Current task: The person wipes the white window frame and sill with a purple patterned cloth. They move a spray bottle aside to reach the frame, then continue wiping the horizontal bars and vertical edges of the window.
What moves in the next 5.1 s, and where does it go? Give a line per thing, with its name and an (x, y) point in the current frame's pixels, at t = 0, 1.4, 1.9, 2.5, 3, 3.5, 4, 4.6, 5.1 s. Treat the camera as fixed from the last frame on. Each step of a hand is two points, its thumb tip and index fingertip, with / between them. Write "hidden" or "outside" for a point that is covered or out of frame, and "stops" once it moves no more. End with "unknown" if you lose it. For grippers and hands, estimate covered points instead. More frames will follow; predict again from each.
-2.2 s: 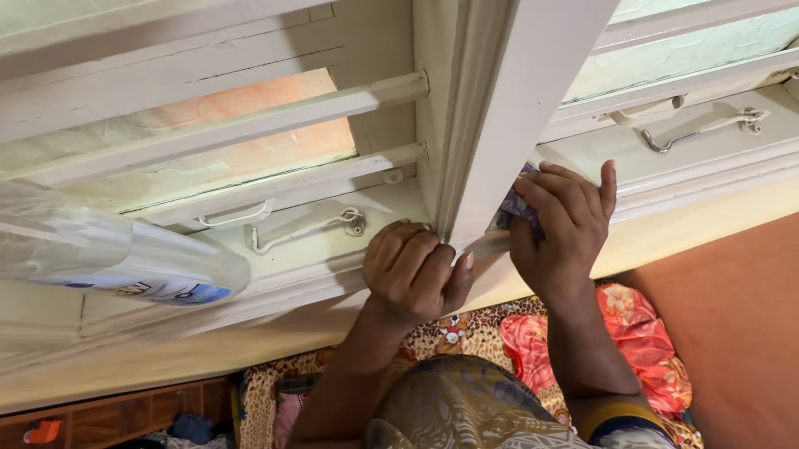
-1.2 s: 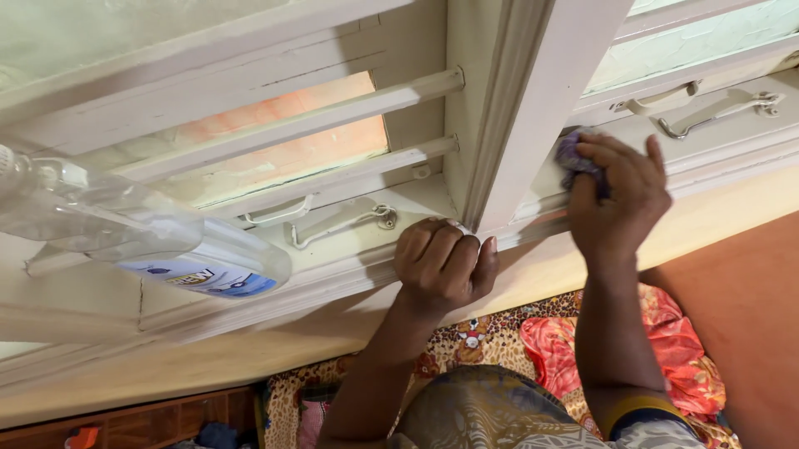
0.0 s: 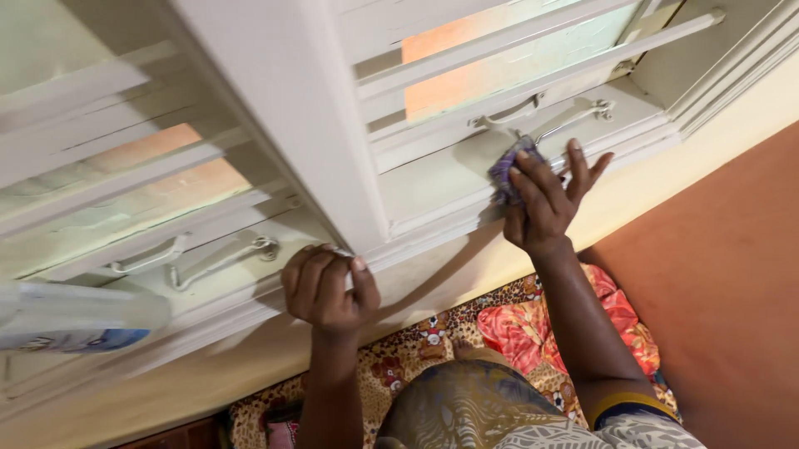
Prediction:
purple patterned cloth: (512, 170) (537, 117) (494, 133) (479, 120) (439, 161) (398, 187) (363, 198) (374, 202) (345, 207)
left hand: (352, 255)/(349, 259) (418, 233)/(410, 221) (418, 232)/(411, 221) (417, 231)/(408, 221) (421, 234)/(412, 220) (411, 259)/(401, 247) (355, 268)/(307, 269) stops
right hand: (518, 189)/(512, 173) (543, 138)/(538, 120) (493, 170)/(483, 148) (467, 151)/(455, 129) (443, 197)/(425, 179) (413, 224)/(388, 207) (374, 237)/(352, 222) (382, 237)/(360, 224) (371, 242)/(353, 210)

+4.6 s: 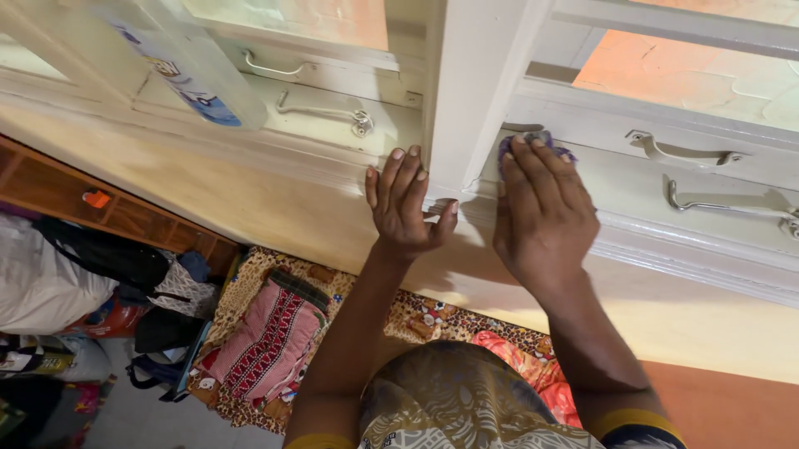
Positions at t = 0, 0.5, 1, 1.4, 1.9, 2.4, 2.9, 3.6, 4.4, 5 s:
purple patterned cloth: (531, 147) (531, 120) (511, 69) (589, 59) (554, 120) (578, 97) (558, 119) (703, 28) outside outside
left hand: (448, 199)/(423, 172) (446, 197)/(419, 170) (448, 203)/(435, 175) (448, 206)/(436, 178) (448, 206)/(433, 179) (448, 218)/(435, 190) (509, 223)/(505, 215) (510, 224)/(497, 218) (507, 224)/(489, 219) (510, 225)/(490, 223)
right hand: (509, 184)/(505, 157) (523, 168)/(538, 126) (492, 123)/(487, 83) (583, 104)/(611, 43) (562, 160)/(566, 109) (584, 139)/(585, 90) (594, 143)/(589, 109) (690, 106)/(683, 52) outside outside

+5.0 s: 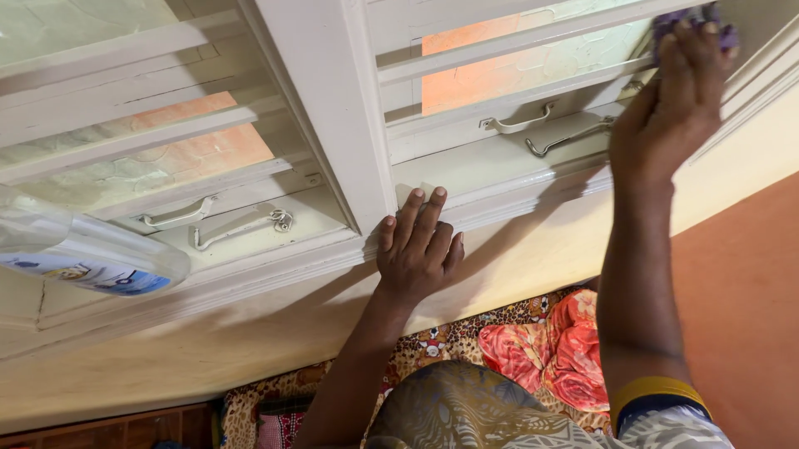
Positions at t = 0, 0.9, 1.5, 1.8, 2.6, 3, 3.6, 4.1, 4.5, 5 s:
purple patterned cloth: (687, 30) (523, 72) (418, 106) (470, 80) outside outside outside outside (789, 40) outside
left hand: (457, 229)/(440, 235) (458, 230)/(442, 231) (455, 233)/(444, 208) (456, 229)/(445, 226) (452, 229)/(440, 228) (456, 237)/(439, 240) stops
right hand: (674, 72)/(667, 38) (514, 119)/(499, 90) (418, 161)/(392, 138) (494, 110)/(472, 82) (481, 48)/(452, 12) (530, 6)/outside outside outside (740, 98)/(752, 53) outside

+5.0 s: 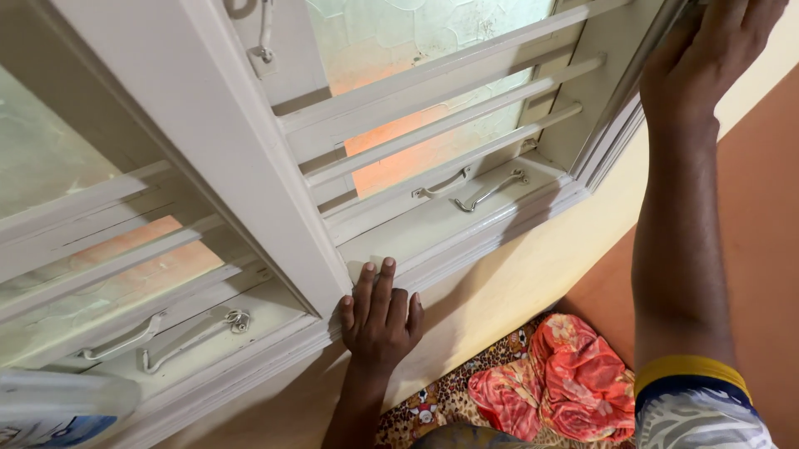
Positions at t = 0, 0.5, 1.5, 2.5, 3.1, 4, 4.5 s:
purple patterned cloth: (622, 84) (631, 85) (642, 108) (548, 205) (510, 224) (511, 209) (452, 226)
right hand: (705, 24)/outside (628, 117)/(617, 102) (653, 129)/(652, 105) (548, 219)/(553, 202) (520, 234)/(521, 221) (517, 225)/(514, 206) (470, 254)/(457, 235)

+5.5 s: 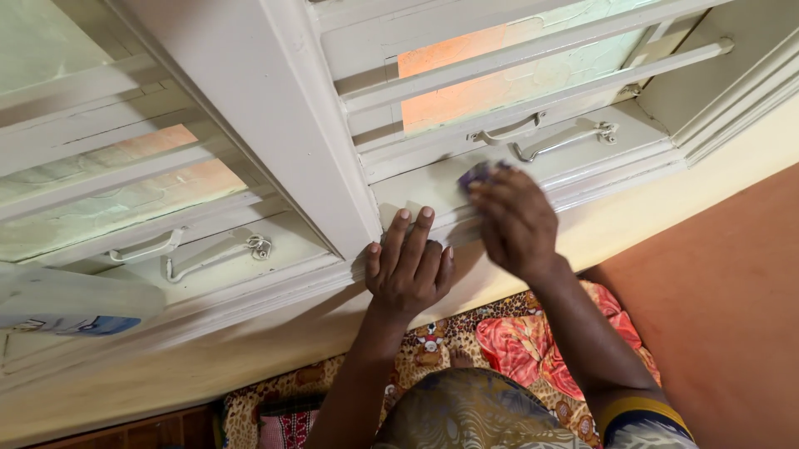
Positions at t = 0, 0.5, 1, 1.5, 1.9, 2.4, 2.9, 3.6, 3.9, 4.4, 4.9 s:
purple patterned cloth: (481, 177) (438, 182) (427, 212) (430, 218) (477, 281) (497, 250) (518, 214) (556, 191) (518, 201) (514, 204) (557, 202)
white metal window hook: (212, 259) (212, 259) (212, 259) (212, 259) (212, 259) (212, 259) (212, 259) (212, 259) (212, 259) (467, 240) (506, 248)
left hand: (447, 246)/(431, 250) (454, 249)/(440, 245) (446, 270)/(437, 252) (402, 309)/(392, 290) (370, 322)/(352, 301) (418, 354)/(409, 336) (353, 311)/(313, 297) (371, 288)/(347, 272) stops
right hand: (494, 200)/(481, 189) (459, 212)/(441, 190) (452, 242)/(429, 226) (445, 251)/(422, 230) (496, 295)/(485, 291) (487, 277)/(474, 267) (511, 245)/(506, 232) (538, 222)/(531, 205) (531, 226)/(516, 209) (519, 236)/(504, 227) (547, 234)/(538, 230)

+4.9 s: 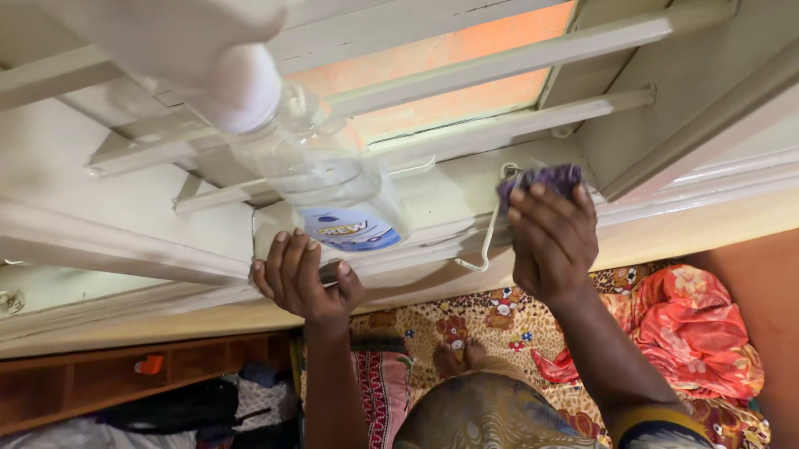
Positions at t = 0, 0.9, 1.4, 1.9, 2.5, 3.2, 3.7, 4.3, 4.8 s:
purple patterned cloth: (538, 185) (548, 232) (451, 250) (492, 219) (497, 210) (486, 155) (516, 138) (542, 108) (602, 89)
white metal window hook: (491, 228) (483, 227) (464, 211) (437, 201) stops
left hand: (338, 262)/(316, 245) (330, 266)/(313, 252) (345, 274)/(325, 254) (344, 280)/(322, 248) (336, 286)/(313, 249) (335, 291)/(314, 256) (330, 300)/(314, 268) (321, 283)/(317, 263) (324, 287)/(320, 270)
right hand: (524, 219)/(513, 214) (574, 241)/(558, 231) (471, 260)/(452, 253) (511, 227)/(506, 202) (514, 221)/(511, 200) (512, 151)/(515, 143) (528, 156)/(526, 137) (558, 150)/(557, 125) (618, 111)/(619, 85)

